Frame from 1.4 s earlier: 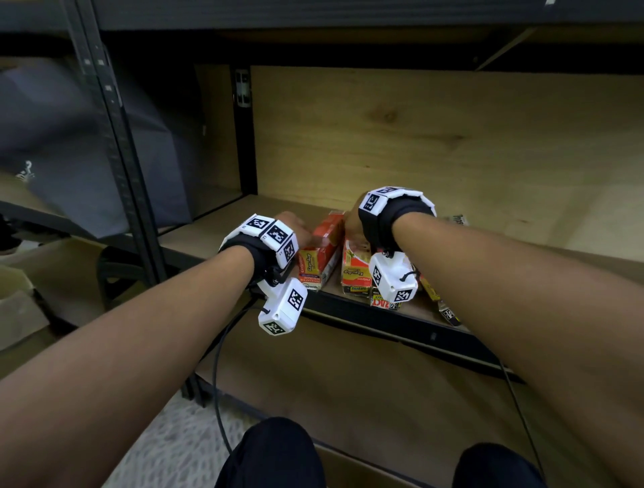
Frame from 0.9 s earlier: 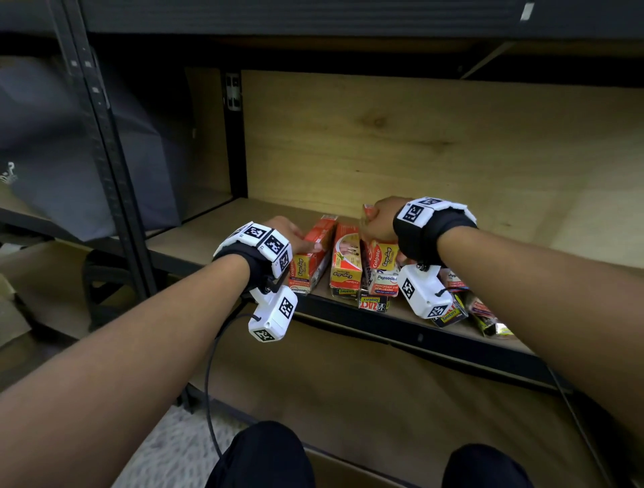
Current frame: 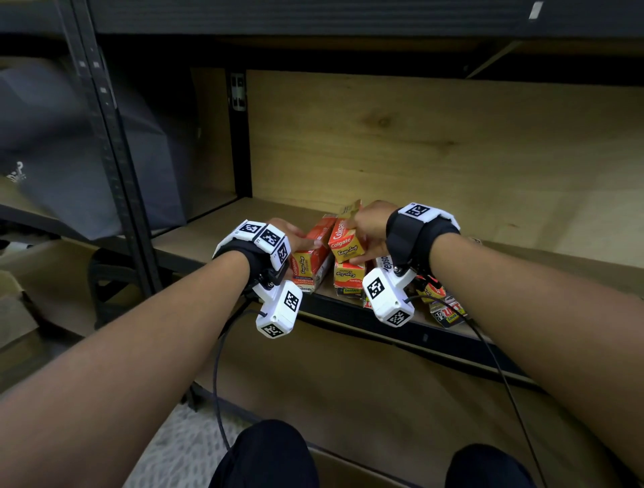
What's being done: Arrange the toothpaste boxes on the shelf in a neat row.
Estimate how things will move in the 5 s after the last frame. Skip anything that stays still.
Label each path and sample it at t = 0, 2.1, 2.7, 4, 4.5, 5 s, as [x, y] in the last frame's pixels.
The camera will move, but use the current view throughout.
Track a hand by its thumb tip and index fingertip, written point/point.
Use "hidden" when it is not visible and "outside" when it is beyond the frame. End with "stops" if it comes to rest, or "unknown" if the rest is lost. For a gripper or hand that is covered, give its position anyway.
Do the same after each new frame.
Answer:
red and yellow Colgate box: hidden [427, 265] [437, 264] [566, 272] [547, 293] [566, 296]
white and red Pepsodent box: hidden [525, 254] [540, 308] [562, 337] stops
left hand: [323, 245]/[306, 239] [391, 258]/[388, 256] [447, 273]/[429, 247] [513, 253]/[508, 248] [426, 274]/[415, 266] [413, 282]/[402, 272]
right hand: [349, 224]/[352, 223] [523, 262]/[519, 250] [537, 316]/[527, 294] [552, 274]/[551, 262] [528, 285]/[519, 286] [527, 290]/[526, 285]

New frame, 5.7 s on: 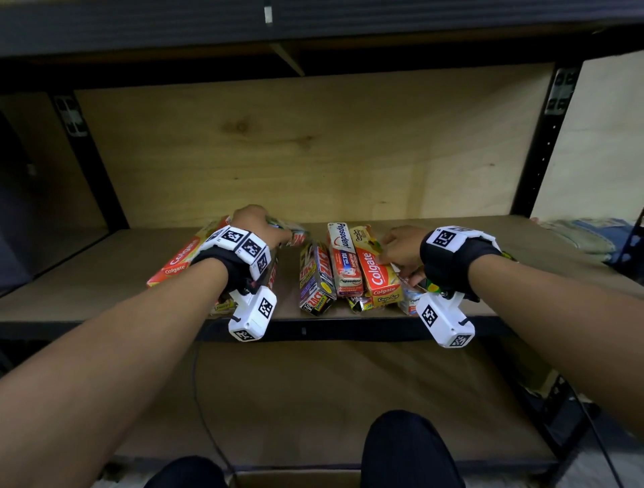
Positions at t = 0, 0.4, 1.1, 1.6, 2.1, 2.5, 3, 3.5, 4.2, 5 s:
green Zact box: [287, 231] [328, 206] [353, 204] [393, 204] [434, 193] [473, 216] [516, 278] [519, 298] [509, 298] [511, 289]
left hand: [293, 234]/[272, 232] [301, 217]/[302, 190] [308, 229]/[303, 196] [381, 223]/[365, 208] [429, 199]/[399, 175] [417, 226]/[405, 169] [461, 293]/[451, 255] [461, 309]/[451, 275] [464, 303]/[448, 275] [460, 299]/[444, 275]
right hand: [374, 261]/[382, 255] [369, 198]/[371, 214] [395, 196]/[395, 186] [423, 187]/[425, 163] [438, 240]/[431, 217] [490, 261]/[487, 225] [542, 296]/[539, 264] [551, 316]/[530, 272] [540, 308]/[513, 273] [461, 244]/[457, 239]

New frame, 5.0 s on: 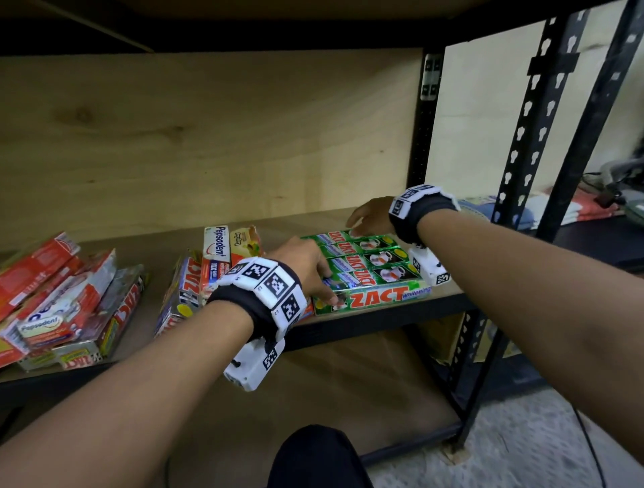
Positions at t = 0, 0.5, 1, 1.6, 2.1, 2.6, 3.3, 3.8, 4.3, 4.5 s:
red and yellow Colgate box: [245, 244] [245, 244] [245, 244] [245, 244] [219, 291] [196, 291] [34, 319] [7, 348] outside outside
green Zact box: [374, 286] [371, 283] [335, 305] stops
black and silver Zact box: [180, 293] [180, 293] [180, 293] [180, 293] [173, 309] [158, 284] [68, 244] [53, 254] [62, 254] [52, 260]
left hand: [340, 298]/[329, 273] [340, 299]/[327, 275] [321, 271]/[307, 269] [197, 269]/[188, 266] [201, 296]/[189, 278] [175, 303]/[163, 281] [97, 262]/[87, 248] [81, 263]/[74, 260] [75, 244]/[77, 249] [74, 241]/[53, 258]
right hand: [347, 236]/[346, 231] [350, 243]/[347, 228] [362, 246]/[349, 245] [273, 245]/[264, 246] [223, 285]/[242, 254] [226, 272]/[239, 259] [130, 267]/[157, 264] [98, 305]/[133, 297] [142, 298]/[150, 298] [170, 255]/[171, 252]

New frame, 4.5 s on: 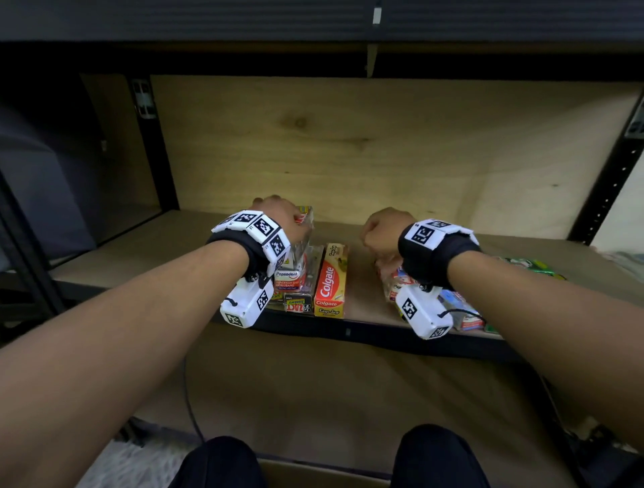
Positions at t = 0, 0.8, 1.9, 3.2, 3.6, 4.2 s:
white and red Pepsodent box: [390, 277] [394, 267] [368, 295] stops
white and red Pepsodent box: [461, 311] [461, 311] hidden hidden hidden [431, 283]
black and silver Zact box: [414, 311] [414, 311] [400, 287] [343, 262] [324, 269] [322, 242]
left hand: [311, 219]/[293, 228] [297, 232]/[287, 230] [304, 235]/[298, 232] [304, 232]/[293, 231] [304, 232]/[294, 235] [350, 253]/[355, 245]
right hand: [369, 245]/[368, 242] [382, 261]/[393, 260] [385, 290]/[402, 286] [322, 253]/[344, 254] [304, 254]/[330, 262] [409, 264]/[417, 263]

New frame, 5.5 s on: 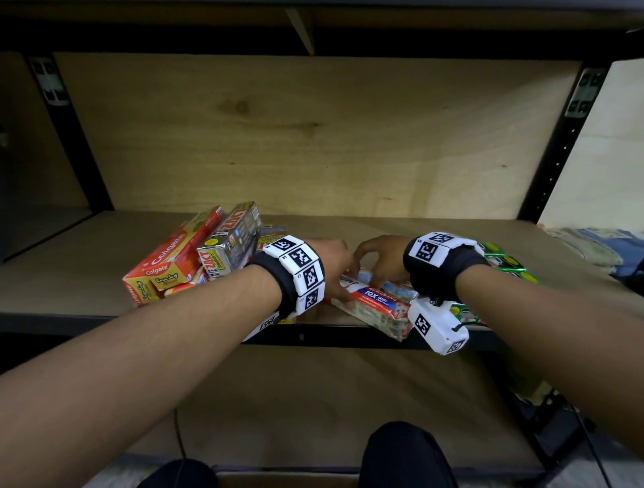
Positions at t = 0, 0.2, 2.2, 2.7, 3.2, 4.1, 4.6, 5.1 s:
white and red Pepsodent box: [372, 304] [380, 305] [384, 267] [382, 267] [381, 269] hidden hidden hidden
white and red Pepsodent box: [387, 286] [389, 285] [381, 250] hidden hidden hidden hidden hidden
black and silver Zact box: [229, 239] [229, 239] [229, 239] [229, 239] [229, 239] [235, 228] [230, 221] [155, 206]
left hand: [353, 303]/[350, 281] [366, 309]/[336, 287] unknown
right hand: [376, 284]/[353, 263] [379, 284]/[354, 267] [400, 273]/[381, 248] [407, 263]/[385, 267] [405, 267]/[390, 267] [252, 274]/[266, 266] [259, 278]/[271, 267] [217, 258]/[243, 262]

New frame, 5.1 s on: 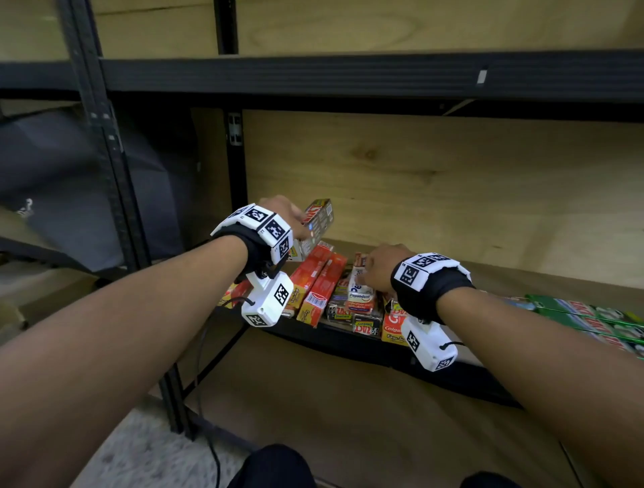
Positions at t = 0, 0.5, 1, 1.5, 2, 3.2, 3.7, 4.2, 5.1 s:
white and red Pepsodent box: [360, 285] [361, 286] [361, 286] [380, 266] [425, 266] [440, 269] [458, 314] [466, 280] [479, 329]
black and silver Zact box: [312, 227] [274, 267] [279, 275] hidden hidden hidden hidden hidden [280, 284]
left hand: [309, 234]/[307, 217] [268, 272]/[271, 262] [270, 276]/[269, 269] [332, 251]/[336, 232] [389, 272]/[395, 252] [428, 246]/[424, 232] [429, 252]/[457, 236] [425, 262]/[424, 243] [439, 313]/[438, 303]
right hand: [353, 275]/[373, 283] [338, 288]/[353, 275] [344, 278]/[359, 281] [395, 264]/[383, 260] [450, 259]/[428, 255] [467, 250]/[452, 241] [463, 264]/[436, 262] [511, 337]/[490, 302] [536, 348]/[520, 329]

